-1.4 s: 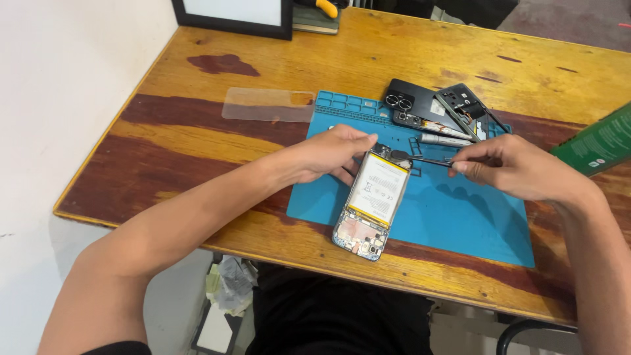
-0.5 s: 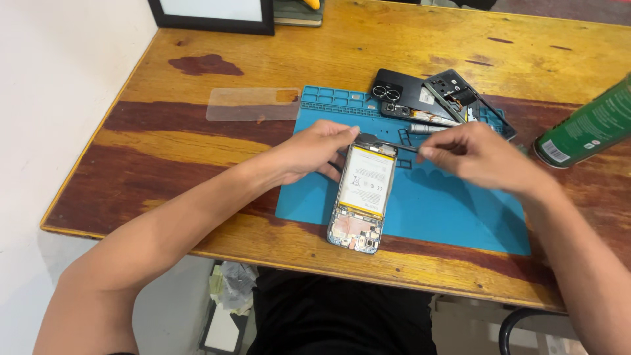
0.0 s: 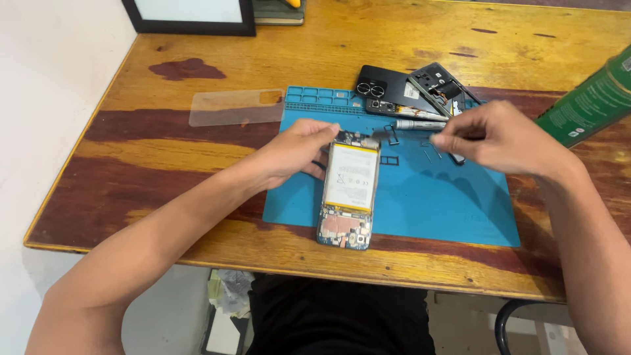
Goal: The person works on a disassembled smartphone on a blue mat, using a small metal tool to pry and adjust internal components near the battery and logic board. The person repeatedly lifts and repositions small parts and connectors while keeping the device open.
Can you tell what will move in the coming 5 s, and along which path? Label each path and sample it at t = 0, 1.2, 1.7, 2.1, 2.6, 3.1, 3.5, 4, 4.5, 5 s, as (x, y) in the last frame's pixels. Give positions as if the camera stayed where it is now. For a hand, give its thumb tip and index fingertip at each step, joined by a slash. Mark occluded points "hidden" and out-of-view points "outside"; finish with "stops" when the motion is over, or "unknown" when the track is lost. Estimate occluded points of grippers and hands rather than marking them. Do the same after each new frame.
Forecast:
opened smartphone with exposed white battery: (350, 190) (350, 178) (352, 181) (355, 182) (387, 177) (389, 171) (391, 157) stops
small black cleaning brush: (418, 139) (401, 185) (382, 175) (419, 118) (431, 149) (431, 149) (431, 149) hidden hidden hidden
left hand: (338, 127)/(351, 143) (332, 118)/(345, 137) (333, 120)/(346, 136) (337, 121)/(349, 140) (349, 124)/(367, 135) (358, 127)/(367, 134) (359, 124)/(365, 128) (360, 124)/(361, 127) (361, 128)/(364, 126) (360, 129)/(364, 118)
right hand: (437, 141)/(445, 153) (407, 183)/(430, 187) (388, 174)/(405, 171) (438, 119)/(449, 119) (404, 149)/(407, 92) (373, 218)/(391, 104) (380, 204)/(410, 96) (385, 197)/(390, 107) (387, 194)/(392, 107) (389, 196)/(385, 113)

